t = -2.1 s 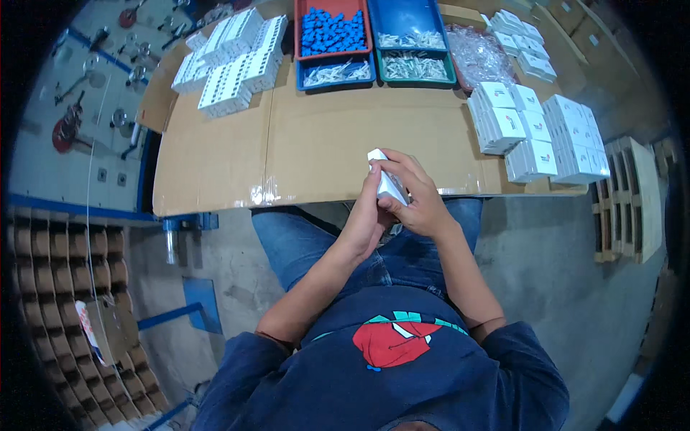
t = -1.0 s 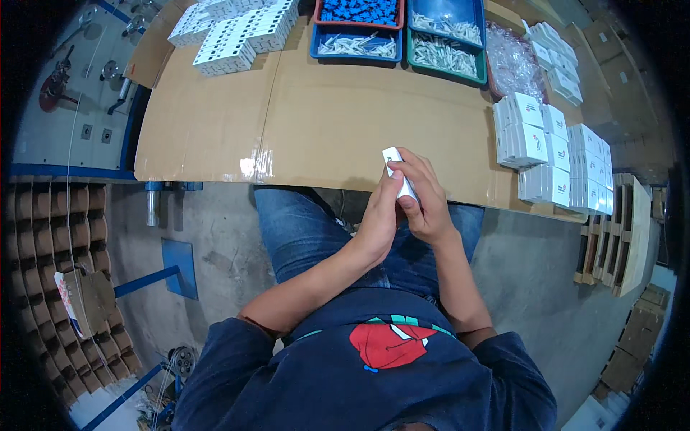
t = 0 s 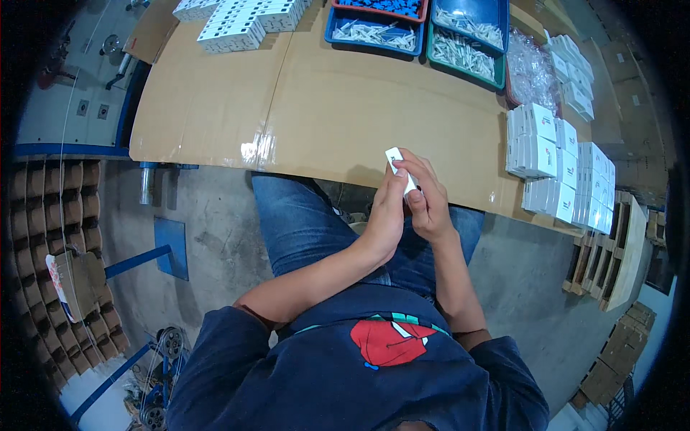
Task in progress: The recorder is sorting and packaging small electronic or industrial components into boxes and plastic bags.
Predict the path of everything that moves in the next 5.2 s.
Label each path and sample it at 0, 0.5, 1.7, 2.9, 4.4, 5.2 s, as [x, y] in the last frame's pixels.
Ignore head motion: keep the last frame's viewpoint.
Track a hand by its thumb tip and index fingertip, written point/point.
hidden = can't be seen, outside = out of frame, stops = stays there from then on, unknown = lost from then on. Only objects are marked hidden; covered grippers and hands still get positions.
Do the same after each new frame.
white plastic box base: [399, 173] [400, 182] [395, 176] [401, 166] [392, 166] [383, 157]
white plastic box lid: [410, 180] [411, 177] [411, 174] [410, 165] [403, 153] [390, 147]
left hand: [396, 169]/[415, 169] [393, 171]/[412, 170] [393, 162]/[413, 169] [407, 201]/[383, 128] [363, 140]/[399, 149] [349, 142]/[398, 155]
right hand: [411, 190]/[399, 163] [414, 187]/[398, 162] [407, 219]/[403, 141] [413, 193]/[407, 135] [409, 167]/[401, 149] [402, 180]/[401, 147]

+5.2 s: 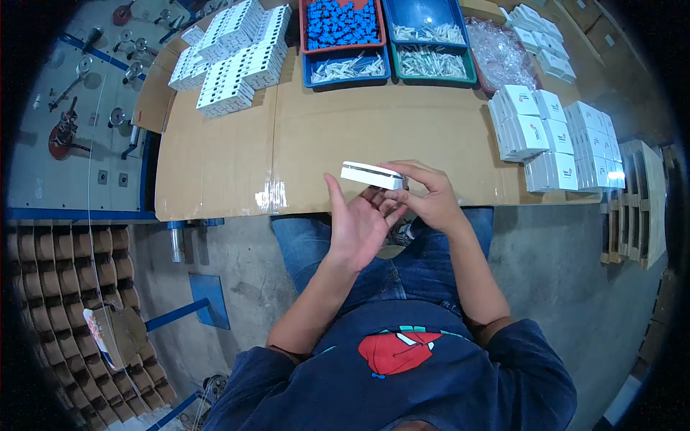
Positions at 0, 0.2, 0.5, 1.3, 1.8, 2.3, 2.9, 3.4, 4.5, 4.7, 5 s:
white plastic box base: [371, 179] [374, 183] [377, 192] [378, 192] [377, 193] [377, 195] [367, 186] [363, 180] [363, 175] [368, 178] [368, 181]
white plastic box lid: [374, 168] [378, 175] [384, 179] [388, 178] [387, 178] [387, 178] [371, 176] stops
left hand: [338, 173]/[385, 174] [351, 171]/[387, 172] [349, 173]/[392, 172] [357, 176]/[392, 166] [358, 176]/[392, 168] [357, 178]/[391, 168] [330, 168]/[389, 177] [356, 174]/[371, 168] [358, 173]/[374, 162] [361, 176]/[375, 164] [350, 175]/[378, 168]
right hand: [392, 195]/[384, 166] [388, 196]/[383, 172] [383, 201]/[379, 166] [391, 189]/[381, 164] [392, 188]/[381, 164] [391, 188]/[379, 165] [388, 210]/[376, 172] [393, 199]/[381, 170] [401, 198]/[387, 161] [393, 208]/[381, 161] [393, 204]/[378, 158]

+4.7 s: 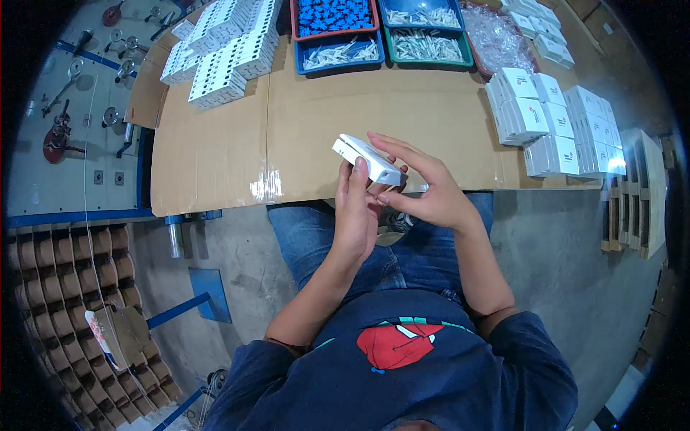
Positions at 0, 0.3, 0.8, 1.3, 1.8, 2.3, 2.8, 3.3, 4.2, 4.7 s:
white plastic box base: [363, 163] [364, 166] [362, 163] [361, 164] [379, 161] stops
white plastic box lid: [371, 156] [370, 157] [367, 154] [371, 154] [393, 161] [394, 171] [388, 171] [390, 165] [388, 164] [389, 170]
left hand: [356, 160]/[371, 148] [344, 160]/[374, 152] [342, 155]/[371, 154] [366, 166]/[358, 147] [392, 193]/[358, 140] [374, 168]/[394, 160] [370, 172]/[391, 167] [374, 166]/[391, 160] [360, 164]/[370, 144] [367, 164]/[394, 159]
right hand: [390, 193]/[376, 144] [390, 188]/[373, 142] [391, 179]/[373, 145] [392, 188]/[377, 145] [386, 188]/[377, 142] [387, 192]/[378, 155] [391, 187]/[371, 159] [399, 172]/[374, 154] [380, 185]/[369, 143] [376, 193]/[368, 156]

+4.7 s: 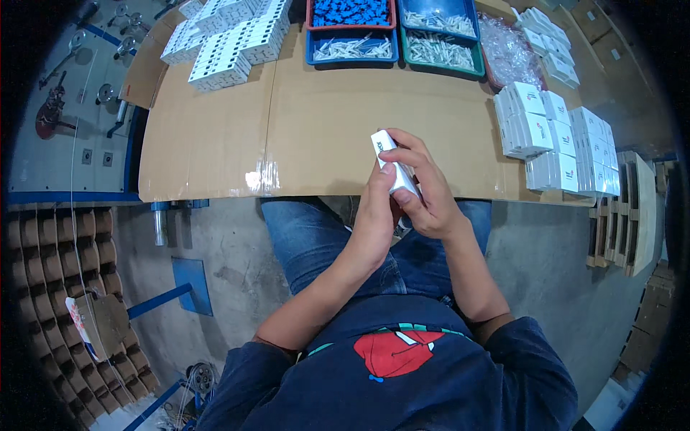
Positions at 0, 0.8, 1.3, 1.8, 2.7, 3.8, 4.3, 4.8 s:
white plastic box base: [391, 164] [389, 173] [432, 163] [455, 156] [378, 165] [369, 170] stops
white plastic box lid: [404, 171] [404, 164] [446, 138] [430, 146] [397, 164] [385, 157] [384, 164] [381, 162]
left hand: [383, 162]/[407, 160] [384, 170]/[405, 162] [404, 176]/[400, 145] [440, 202]/[415, 146] [413, 201]/[355, 130] [384, 175]/[362, 140] [407, 195]/[344, 137] [407, 196]/[350, 141]
right hand: [392, 193]/[385, 154] [419, 189]/[392, 153] [474, 159]/[435, 128] [496, 139]/[460, 113] [405, 200]/[391, 142] [392, 175]/[380, 144] [415, 199]/[384, 154] [412, 202]/[386, 159]

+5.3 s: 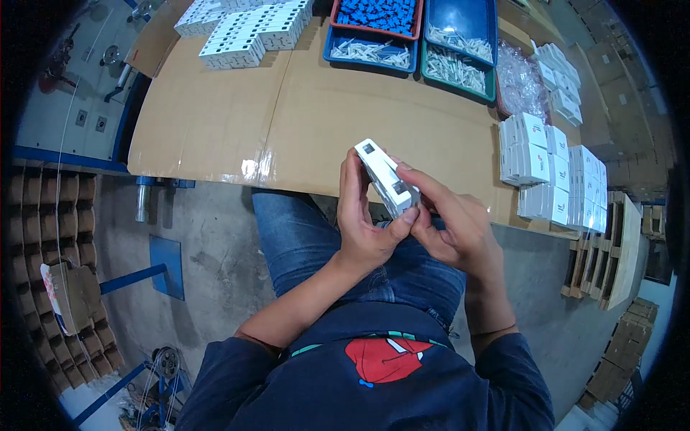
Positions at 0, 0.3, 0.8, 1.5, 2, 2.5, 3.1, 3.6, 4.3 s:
white plastic box base: [386, 179] [387, 181] [387, 190] [403, 187] [384, 172] [402, 188] [395, 180] [361, 166] [388, 135]
white plastic box lid: [394, 169] [398, 174] [395, 172] [416, 171] [398, 164] [415, 186] [458, 158] [423, 160] [433, 150]
left hand: [415, 208]/[366, 144] [399, 190]/[373, 146] [356, 151]/[402, 158] [371, 153]/[418, 156] [378, 156]/[396, 159] [386, 168]/[413, 165] [378, 165]/[395, 154] [361, 169]/[348, 146] [384, 171]/[360, 125]
right hand: [421, 214]/[406, 168] [417, 212]/[412, 158] [398, 214]/[396, 157] [419, 193]/[410, 154] [391, 208]/[409, 150] [405, 226]/[398, 156] [447, 163]/[450, 132] [427, 162]/[427, 141] [436, 172]/[436, 154]

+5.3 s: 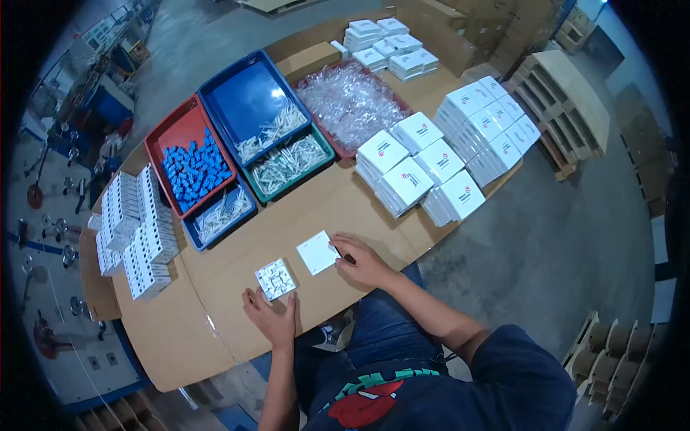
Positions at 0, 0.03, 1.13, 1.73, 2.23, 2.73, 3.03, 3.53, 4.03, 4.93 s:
small clear plastic bag: hidden hidden hidden [357, 111] [328, 277] [312, 284] [312, 292] [311, 296] [310, 306] [330, 323]
left hand: [290, 295]/[259, 287] [292, 296]/[260, 288] [298, 296]/[262, 289] [296, 297]/[258, 291] [310, 276]/[313, 273] [279, 287]/[277, 287] [309, 299]/[301, 293] [304, 299]/[300, 300] [305, 307]/[300, 308] [316, 305]/[333, 312]
right hand: [341, 258]/[336, 239] [342, 257]/[336, 238] [348, 118]/[344, 110] [349, 103]/[350, 108] [343, 271]/[339, 273] [323, 277]/[321, 278] [316, 284]/[315, 286] [317, 294]/[312, 288] [323, 318]/[316, 312] [327, 318]/[320, 315]

